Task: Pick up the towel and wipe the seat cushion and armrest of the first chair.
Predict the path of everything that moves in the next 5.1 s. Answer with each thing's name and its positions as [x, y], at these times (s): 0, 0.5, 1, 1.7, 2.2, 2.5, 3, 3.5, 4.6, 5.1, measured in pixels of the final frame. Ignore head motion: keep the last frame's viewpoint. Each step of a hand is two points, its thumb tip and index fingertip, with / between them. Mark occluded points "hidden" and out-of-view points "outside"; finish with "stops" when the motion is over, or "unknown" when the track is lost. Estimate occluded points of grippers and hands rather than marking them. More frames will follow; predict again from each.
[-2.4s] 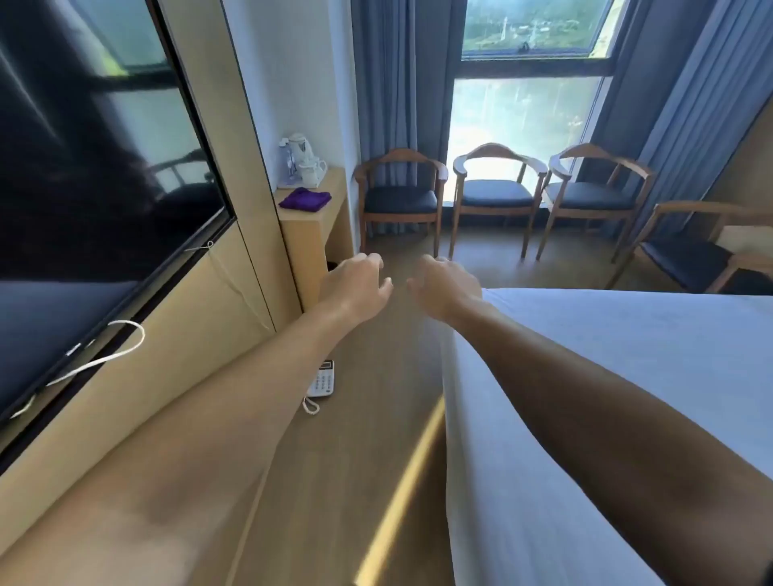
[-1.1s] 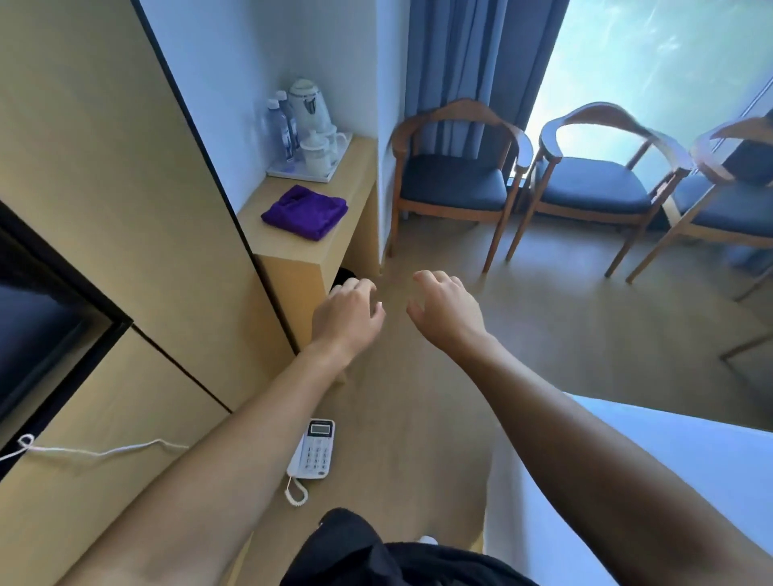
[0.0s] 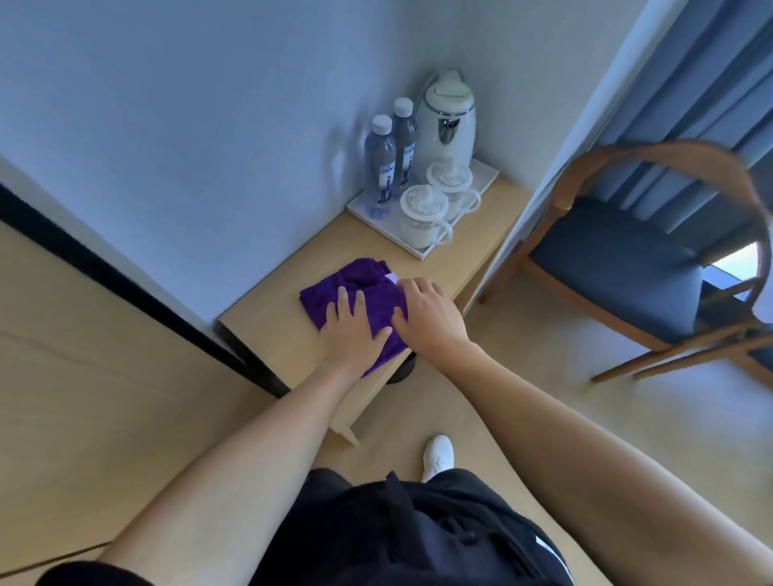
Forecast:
purple towel: [358, 309] [370, 304] [488, 281] [696, 289] [716, 234] [709, 200] [724, 197] [749, 194] [646, 239] [612, 256]
left hand: [387, 326]/[356, 291] [383, 309]/[374, 304] [538, 262]/[528, 257] [725, 253]/[702, 262] [751, 177]/[719, 194] [754, 146]/[740, 163] [749, 137]/[746, 132] [740, 175]/[745, 148] [651, 212]/[645, 212] [608, 239]/[610, 234]
right hand: [399, 306]/[401, 283] [408, 293]/[406, 270] [509, 297]/[533, 271] [746, 272]/[737, 274] [750, 229]/[752, 226] [676, 245]/[678, 252] [758, 213]/[742, 214] outside [696, 241]/[692, 250] [628, 251]/[635, 248]

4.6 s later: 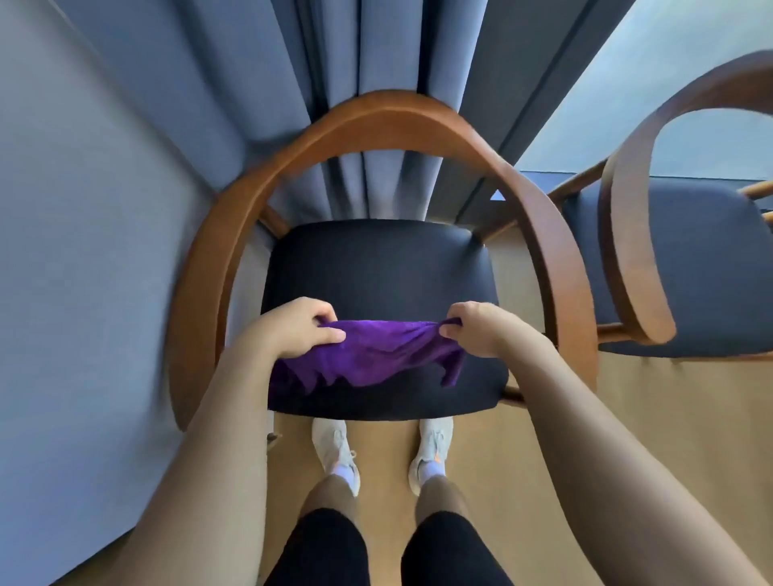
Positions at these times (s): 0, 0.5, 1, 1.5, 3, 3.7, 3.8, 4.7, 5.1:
purple towel: [374, 350] [366, 332] [366, 335] [394, 301] [397, 296] [385, 280] [391, 286] [400, 295] [357, 239]
left hand: [345, 334]/[337, 336] [339, 336]/[338, 317] [339, 345]/[340, 328] [347, 319]/[348, 299] [337, 325]/[325, 296] [346, 307]/[337, 288] [352, 299]/[338, 279] [378, 303]/[369, 283] [339, 234]/[327, 219]
right hand: [441, 323]/[447, 325] [375, 336]/[384, 312] [363, 347]/[371, 321] [370, 303]/[375, 280] [371, 285]/[374, 260] [358, 267]/[358, 248] [371, 277]/[373, 257] [391, 290]/[395, 267] [348, 224]/[352, 212]

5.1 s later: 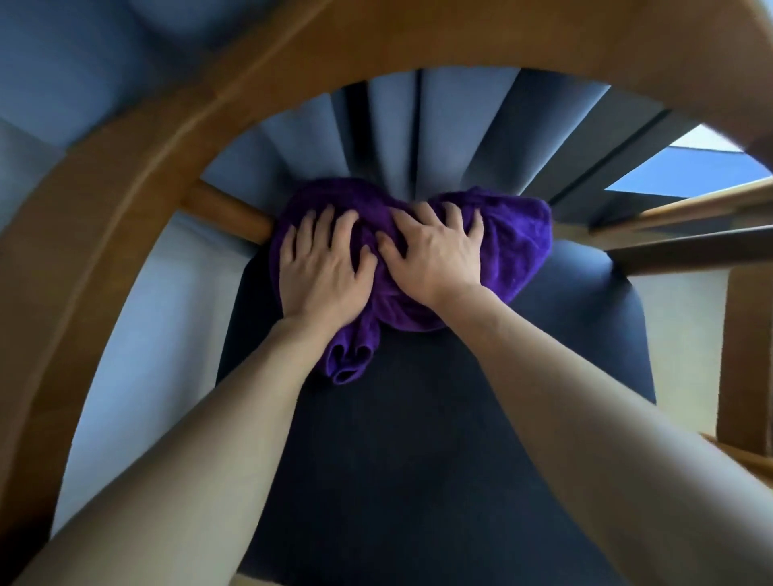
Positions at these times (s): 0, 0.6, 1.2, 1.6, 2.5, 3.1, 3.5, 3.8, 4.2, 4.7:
purple towel: [396, 260] [454, 313] [452, 286] [357, 295] [292, 378] [347, 454] [464, 394] [477, 471] [476, 452] [559, 327]
left hand: [363, 252]/[344, 220] [445, 324]/[429, 278] [437, 271]/[423, 229] [322, 292]/[301, 254] [249, 411]/[213, 389] [339, 470]/[305, 443] [471, 411]/[441, 357] [468, 501]/[461, 436] [464, 464]/[447, 414] [578, 329]/[588, 282]
right hand: [381, 233]/[390, 209] [466, 318]/[479, 271] [464, 264]/[473, 225] [347, 279]/[346, 237] [241, 399]/[235, 348] [349, 454]/[334, 401] [497, 394]/[493, 338] [497, 485]/[509, 423] [487, 448]/[498, 397] [609, 324]/[629, 291]

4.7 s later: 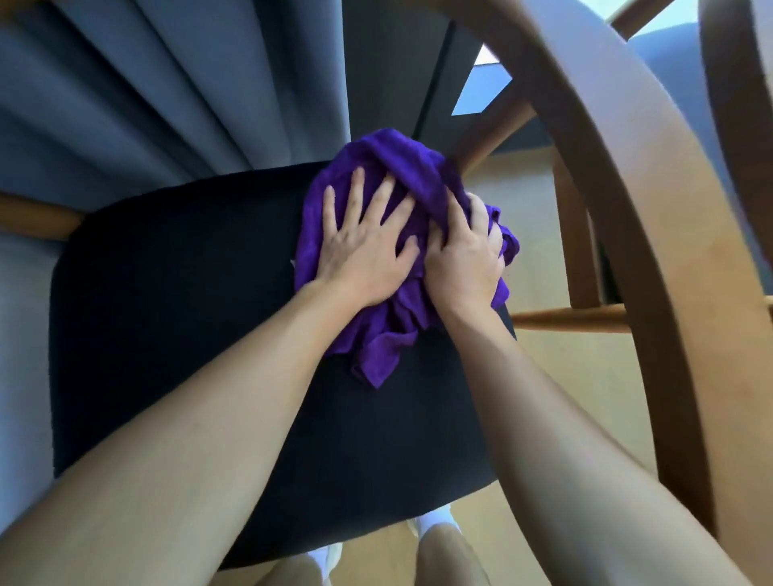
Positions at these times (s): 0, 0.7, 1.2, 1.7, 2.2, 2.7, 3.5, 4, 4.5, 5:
purple towel: [399, 242] [397, 233] [431, 307] [387, 456] [375, 438] [393, 437] [344, 272] [342, 242] [291, 232] [247, 240]
left hand: [410, 237]/[410, 191] [416, 179]/[415, 165] [469, 291]/[468, 255] [408, 455]/[400, 398] [354, 444]/[316, 398] [398, 414]/[373, 364] [336, 218]/[312, 164] [320, 172]/[305, 148] [211, 180]/[193, 170] [228, 177]/[188, 148]
right hand: [438, 225]/[450, 190] [447, 223]/[453, 192] [492, 322]/[498, 293] [445, 471]/[445, 430] [405, 420]/[387, 382] [436, 401]/[428, 357] [365, 209]/[377, 163] [374, 165]/[379, 141] [283, 156]/[292, 139] [253, 168]/[247, 141]

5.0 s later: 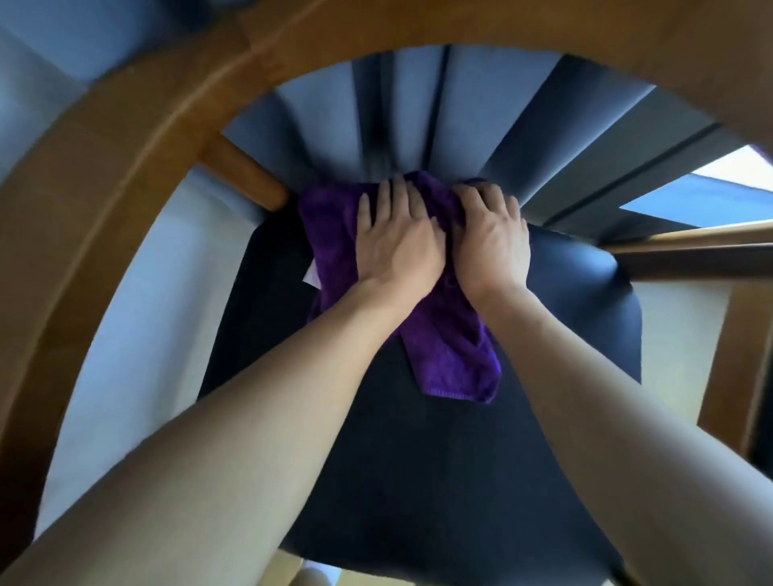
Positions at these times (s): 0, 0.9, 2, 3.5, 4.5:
purple towel: [417, 278] [444, 447] [460, 485] [479, 493] [492, 585]
left hand: [432, 220]/[405, 179] [454, 438]/[442, 384] [411, 441]/[396, 433] [351, 519]/[364, 445] outside
right hand: [456, 219]/[457, 191] [501, 421]/[504, 398] [532, 495]/[543, 488] [494, 548]/[525, 485] outside

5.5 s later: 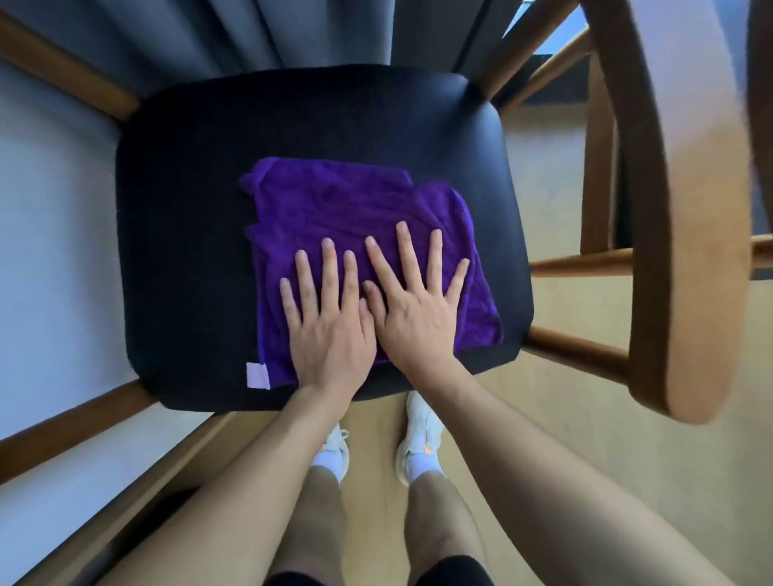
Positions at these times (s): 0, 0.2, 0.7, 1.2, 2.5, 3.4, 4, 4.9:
purple towel: [368, 268] [382, 276] [367, 262] [442, 285] [317, 347] [308, 295] outside [710, 171]
left hand: [358, 301]/[341, 257] [428, 337]/[417, 297] [321, 269]/[307, 231] [423, 308]/[424, 281] [263, 416]/[247, 385] [311, 362]/[304, 316] [698, 81]/[707, 46] [647, 49]/[651, 21]
right hand: [371, 284]/[377, 241] [440, 323]/[449, 286] [329, 280]/[350, 232] [454, 308]/[455, 286] [279, 401]/[264, 360] [339, 348]/[330, 318] outside [668, 156]/[756, 127]

